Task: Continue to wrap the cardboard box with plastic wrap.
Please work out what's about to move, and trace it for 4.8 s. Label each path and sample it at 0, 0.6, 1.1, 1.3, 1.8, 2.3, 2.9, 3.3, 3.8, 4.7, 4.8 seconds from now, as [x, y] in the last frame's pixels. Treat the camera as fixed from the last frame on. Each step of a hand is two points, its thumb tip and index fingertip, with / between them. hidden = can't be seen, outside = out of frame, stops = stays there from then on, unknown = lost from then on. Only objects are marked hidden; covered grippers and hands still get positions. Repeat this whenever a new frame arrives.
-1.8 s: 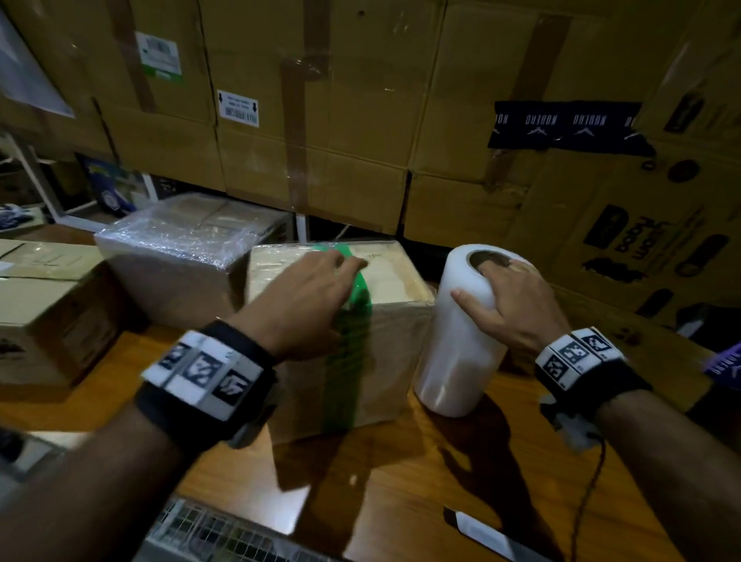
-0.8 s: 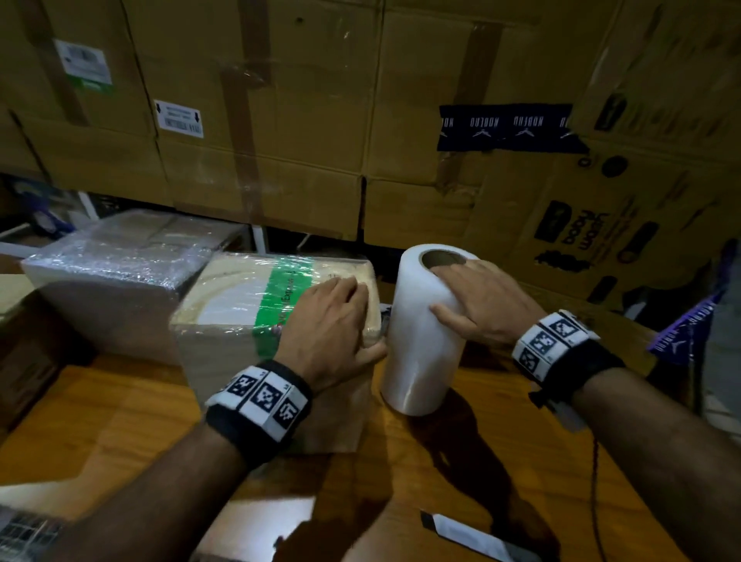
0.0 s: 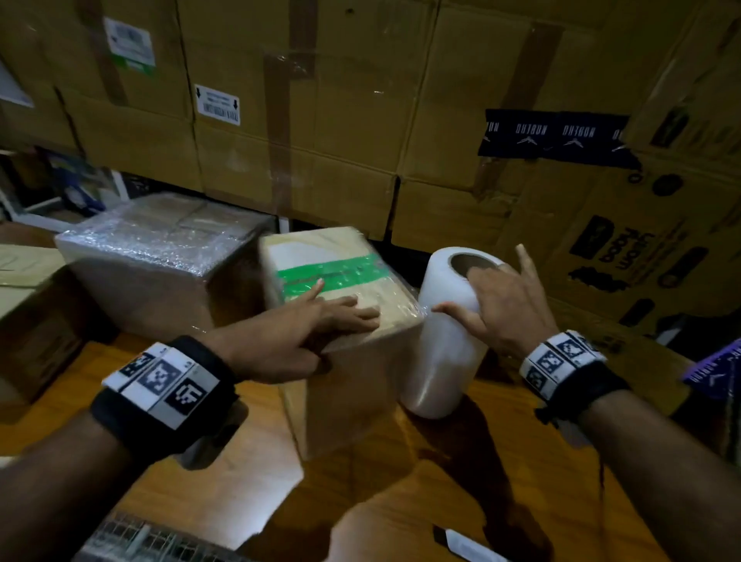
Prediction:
cardboard box with green tape: [342, 342] [336, 325] [330, 324] [343, 333] [342, 333] [352, 326] [342, 327] [339, 333] [333, 336] [346, 329] [342, 330]
roll of plastic wrap: [449, 333] [448, 333] [464, 335] [468, 332] [466, 330] [465, 329] [468, 326] [471, 328] [466, 328] [470, 337] [470, 338]
left hand: [323, 363]/[379, 320] [433, 339]/[421, 276] [415, 337]/[384, 270] [402, 348]/[399, 278] [313, 345]/[359, 291] [330, 320]/[354, 274] [443, 335]/[432, 294] [436, 346]/[421, 275] [389, 353]/[400, 286] [438, 340]/[408, 284] [429, 334]/[406, 281]
right hand: [439, 300]/[477, 299] [458, 303]/[460, 287] [479, 315]/[495, 309] [456, 301]/[490, 295] [464, 291]/[493, 295] [458, 283]/[479, 286] [459, 295]/[481, 285] [467, 303]/[489, 280] [449, 294]/[485, 291] [467, 311]/[478, 294] [471, 312]/[476, 293]

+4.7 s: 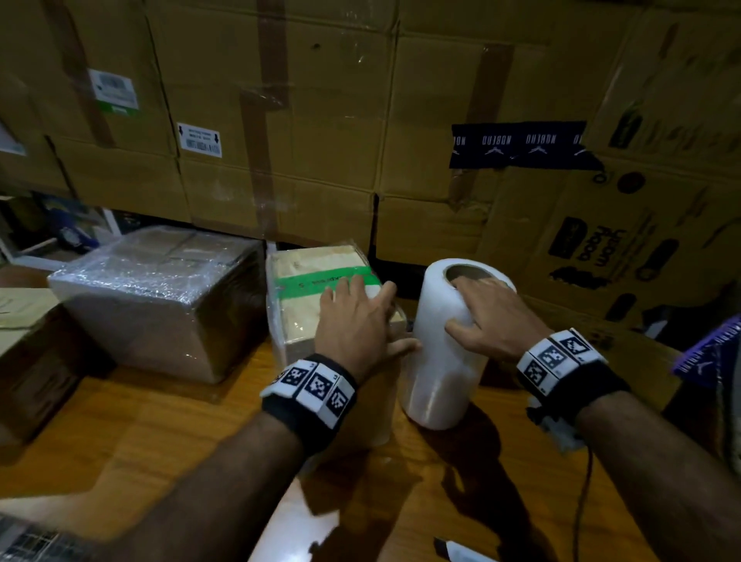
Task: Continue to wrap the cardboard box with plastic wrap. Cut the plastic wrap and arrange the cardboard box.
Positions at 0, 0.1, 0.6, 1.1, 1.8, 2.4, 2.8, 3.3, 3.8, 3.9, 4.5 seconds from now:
cardboard box with green tape: [330, 345] [326, 347] [301, 350] [290, 353] [299, 346] [305, 337] [308, 340] [314, 341] [312, 338] stops
white utility knife: [463, 552] [463, 552] [463, 552] [463, 552] [463, 552] [476, 476] [454, 341] [437, 334] [415, 375] [411, 391] [438, 352]
left hand: [419, 349]/[388, 296] [410, 344]/[385, 294] [360, 360]/[357, 288] [342, 357]/[348, 305] [378, 330]/[355, 328] [356, 309]/[361, 312] [367, 303]/[354, 318] [366, 305]/[355, 317] [359, 309]/[349, 318] [358, 308]/[349, 317] [352, 307]/[338, 317]
right hand: [446, 319]/[457, 301] [450, 319]/[455, 300] [429, 315]/[458, 295] [417, 310]/[455, 304] [444, 413]/[453, 391] [461, 500]/[459, 491] [424, 364]/[424, 370] [412, 361]/[409, 368] [399, 404]/[403, 401] [398, 419]/[402, 420] [421, 383]/[417, 382]

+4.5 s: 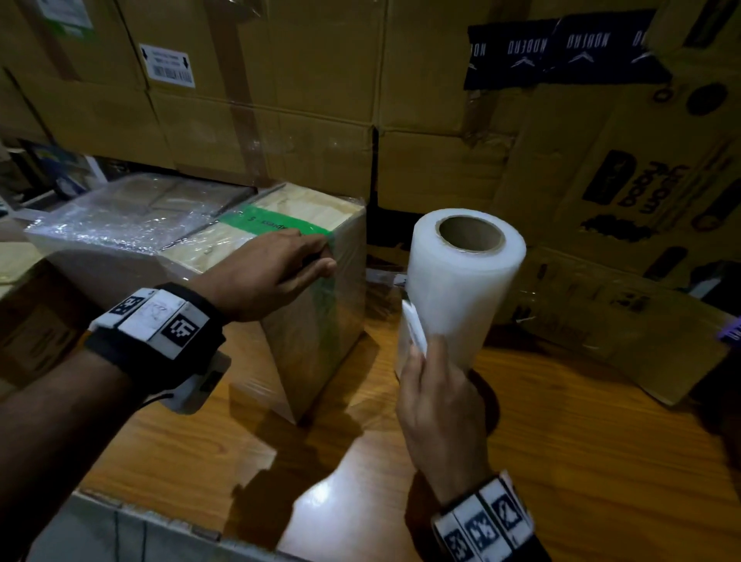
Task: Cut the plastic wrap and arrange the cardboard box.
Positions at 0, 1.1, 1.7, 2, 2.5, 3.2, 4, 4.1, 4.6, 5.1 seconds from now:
cardboard box with green tape: [281, 295] [278, 295] [280, 293] [277, 295] [275, 297] [270, 297] [266, 296] [266, 297] [265, 299] [272, 296]
white utility knife: [415, 327] [384, 356] [394, 331] [372, 295] [365, 288] [368, 362] [347, 298] [349, 309] [363, 386] [363, 363]
left hand: [333, 264]/[319, 275] [331, 262]/[313, 274] [329, 259]/[315, 273] [339, 267]/[319, 270] [332, 263]/[320, 279] [330, 268]/[316, 284] [320, 270]/[293, 287] [325, 271]/[299, 288] [327, 276]/[304, 290] [313, 323]/[292, 309]
right hand: [413, 352]/[409, 350] [384, 376]/[388, 379] [396, 357]/[397, 351] [379, 319]/[380, 326] [373, 311]/[371, 321] [370, 384]/[375, 384] [359, 318]/[360, 332] [360, 331]/[364, 341] [371, 398]/[378, 403] [369, 374]/[374, 375]

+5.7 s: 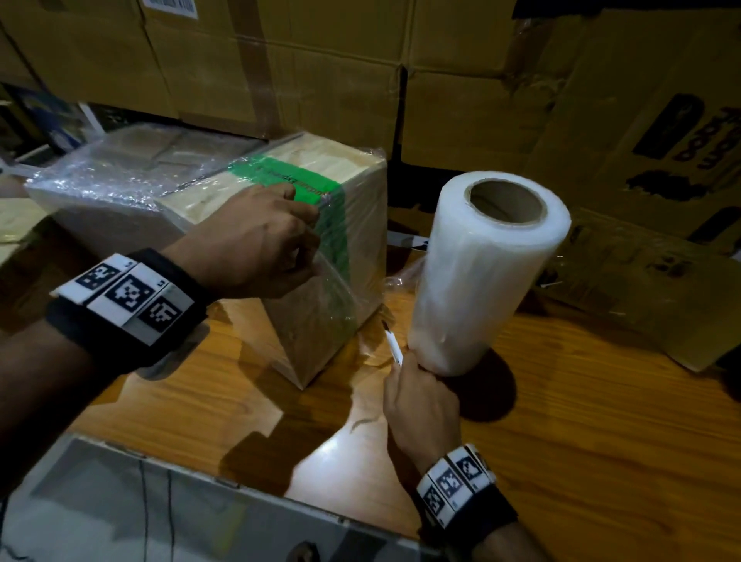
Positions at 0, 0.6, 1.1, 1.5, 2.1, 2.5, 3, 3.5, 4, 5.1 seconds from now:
cardboard box with green tape: [292, 253] [290, 249] [288, 248] [288, 248] [278, 251] [276, 248] [269, 250] [265, 248] [259, 248] [289, 267]
roll of plastic wrap: [479, 272] [479, 272] [479, 272] [479, 272] [479, 272] [479, 272] [479, 272] [479, 272] [479, 272] [468, 283]
white utility knife: [394, 345] [396, 372] [386, 349] [389, 363] [380, 369] [381, 377] [383, 349] [387, 399] [373, 340] [490, 470]
left hand: [315, 266]/[294, 267] [296, 263]/[282, 261] [294, 262]/[276, 261] [287, 253]/[268, 255] [277, 253]/[256, 253] [271, 245]/[251, 248] [264, 244]/[245, 246] [260, 240]/[237, 239] [250, 243]/[221, 241] [324, 305]/[299, 214]
right hand: [392, 368]/[397, 372] [396, 388]/[402, 382] [385, 364]/[394, 361] [394, 380]/[402, 370] [383, 382]/[390, 382] [382, 390]/[388, 394] [379, 372]/[385, 377] [391, 414]/[398, 411] [373, 359]/[382, 362] [467, 302]/[502, 223]

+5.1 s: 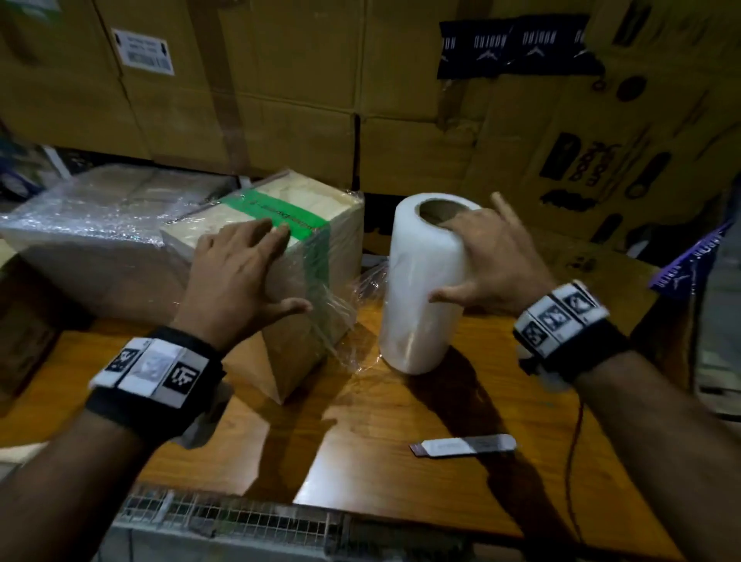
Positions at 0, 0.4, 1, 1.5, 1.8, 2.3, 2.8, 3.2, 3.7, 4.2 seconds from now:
cardboard box with green tape: [276, 278] [281, 289] [288, 291] [283, 288] [283, 285] [284, 286] [299, 280] [317, 270] [345, 292] [362, 288]
roll of plastic wrap: [426, 284] [457, 289] [518, 301] [540, 276] stops
left hand: [308, 308]/[282, 233] [271, 307]/[278, 240] [301, 278]/[274, 243] [281, 280]/[260, 248] [265, 307]/[259, 254] [256, 319]/[176, 266] [285, 356]/[269, 377] [240, 323]/[196, 308] [278, 316]/[240, 244] [309, 349]/[299, 272]
right hand: [426, 296]/[446, 232] [452, 298]/[468, 247] [504, 288]/[533, 200] [308, 299]/[317, 289] [338, 294]/[351, 286] [325, 274]/[340, 243] [334, 267]/[351, 234] [391, 262]/[410, 255] [432, 320]/[437, 319] [438, 334]/[453, 321]

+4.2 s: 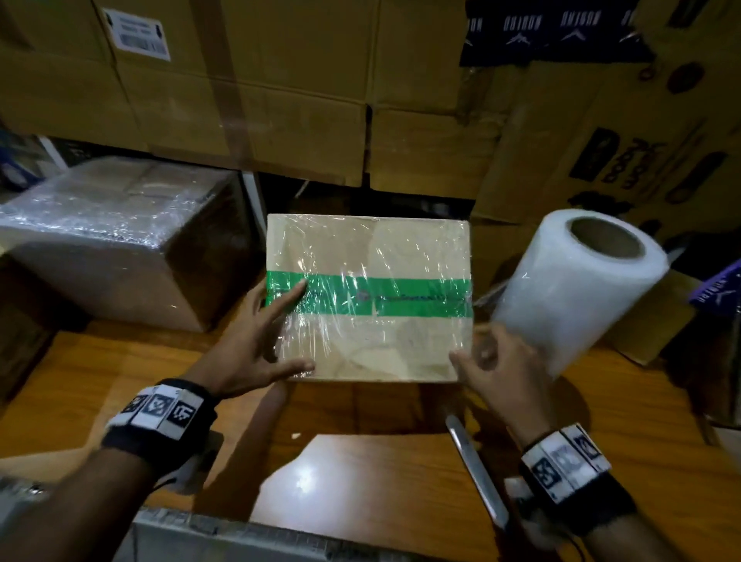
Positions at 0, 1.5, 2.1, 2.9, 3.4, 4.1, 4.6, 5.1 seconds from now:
left hand: [311, 367]/[301, 282] [328, 348]/[307, 285] [328, 347]/[305, 283] [326, 342]/[302, 278] [356, 296]/[357, 244] [384, 320]/[365, 266] [387, 336]/[368, 286] [332, 325]/[310, 272]
right hand: [454, 352]/[470, 338] [419, 310]/[440, 261] [403, 314]/[426, 262] [402, 381]/[418, 318] [430, 380]/[419, 318] [428, 380]/[421, 320] [429, 384]/[422, 327] [433, 393]/[423, 333]

